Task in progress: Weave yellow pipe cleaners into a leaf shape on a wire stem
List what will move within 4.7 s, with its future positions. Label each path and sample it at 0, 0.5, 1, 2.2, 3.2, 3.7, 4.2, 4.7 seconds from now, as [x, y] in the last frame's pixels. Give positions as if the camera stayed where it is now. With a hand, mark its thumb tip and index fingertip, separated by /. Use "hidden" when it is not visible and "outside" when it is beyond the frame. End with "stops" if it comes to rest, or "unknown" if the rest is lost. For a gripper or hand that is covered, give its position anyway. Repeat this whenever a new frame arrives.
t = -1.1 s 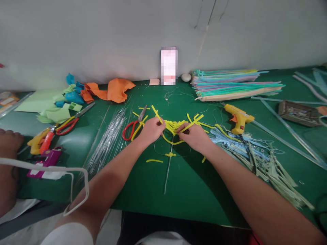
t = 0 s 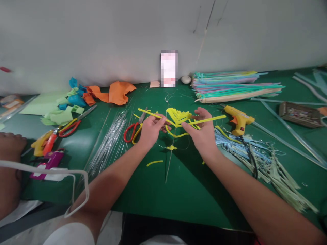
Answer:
left hand: [166, 118]/[165, 118] [167, 118]/[166, 118] [170, 120]/[169, 120] [176, 130]/[176, 124] [170, 116]/[167, 124] [174, 124]/[172, 124] [174, 125]/[170, 128] [172, 120]/[169, 130]
right hand: [184, 123]/[197, 109] [180, 124]/[180, 129] [178, 125]/[177, 131] [179, 127]/[178, 130] [176, 129]/[176, 131] stops

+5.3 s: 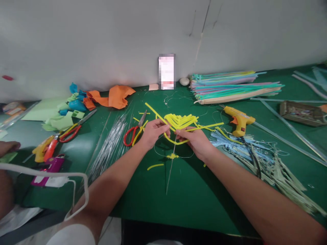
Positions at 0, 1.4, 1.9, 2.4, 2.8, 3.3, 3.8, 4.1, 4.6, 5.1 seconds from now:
left hand: [171, 126]/[170, 127] [168, 117]/[159, 119] [167, 118]/[162, 116] [167, 118]/[165, 115] [168, 117]/[166, 115] [168, 116]/[165, 115] [168, 119]/[167, 114] [169, 118]/[166, 115] [169, 118]/[164, 118] [167, 118]/[163, 116]

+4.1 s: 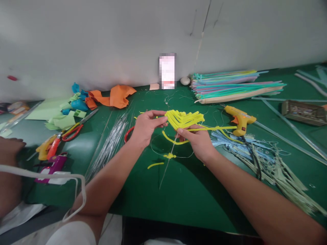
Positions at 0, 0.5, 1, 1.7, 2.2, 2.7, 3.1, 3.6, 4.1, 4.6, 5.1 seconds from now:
right hand: [177, 129]/[177, 136] [176, 130]/[177, 136] [178, 127]/[176, 130] [178, 128]/[178, 130] [178, 128]/[177, 131] [177, 128]/[174, 133] [178, 128]/[179, 132] [178, 127]/[180, 132] [178, 128]/[180, 128] stops

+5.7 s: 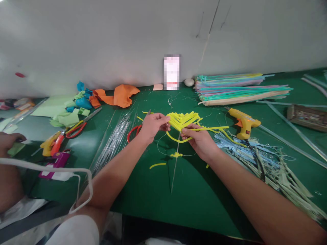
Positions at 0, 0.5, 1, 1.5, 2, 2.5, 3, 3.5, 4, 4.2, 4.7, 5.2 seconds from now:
left hand: [171, 117]/[168, 121] [182, 129]/[180, 129] [180, 128]/[178, 130] [179, 126]/[178, 126] [179, 126]/[178, 124] [177, 123]/[175, 122] [181, 130]/[179, 127] [182, 132]/[180, 130] [182, 133]/[180, 130] [181, 131]/[179, 130] [182, 135]/[181, 132] [182, 133]/[179, 135]

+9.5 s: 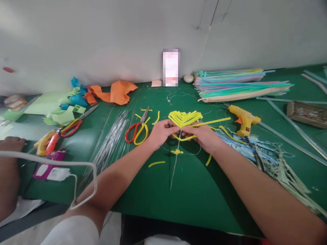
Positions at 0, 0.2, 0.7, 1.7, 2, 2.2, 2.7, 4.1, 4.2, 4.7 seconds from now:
left hand: [181, 128]/[177, 128] [181, 128]/[176, 128] [181, 129]/[177, 128] [180, 127]/[173, 127] [181, 129]/[178, 129] [182, 128]/[179, 127] [177, 126]/[178, 124] [173, 120]/[169, 120] stops
right hand: [181, 128]/[182, 130] [181, 128]/[183, 130] [181, 128]/[183, 130] [181, 127]/[184, 129] [182, 127]/[183, 129] [181, 128]/[183, 129] [187, 122]/[188, 120] [192, 118]/[189, 116] [190, 118]/[187, 118] [189, 118]/[187, 120]

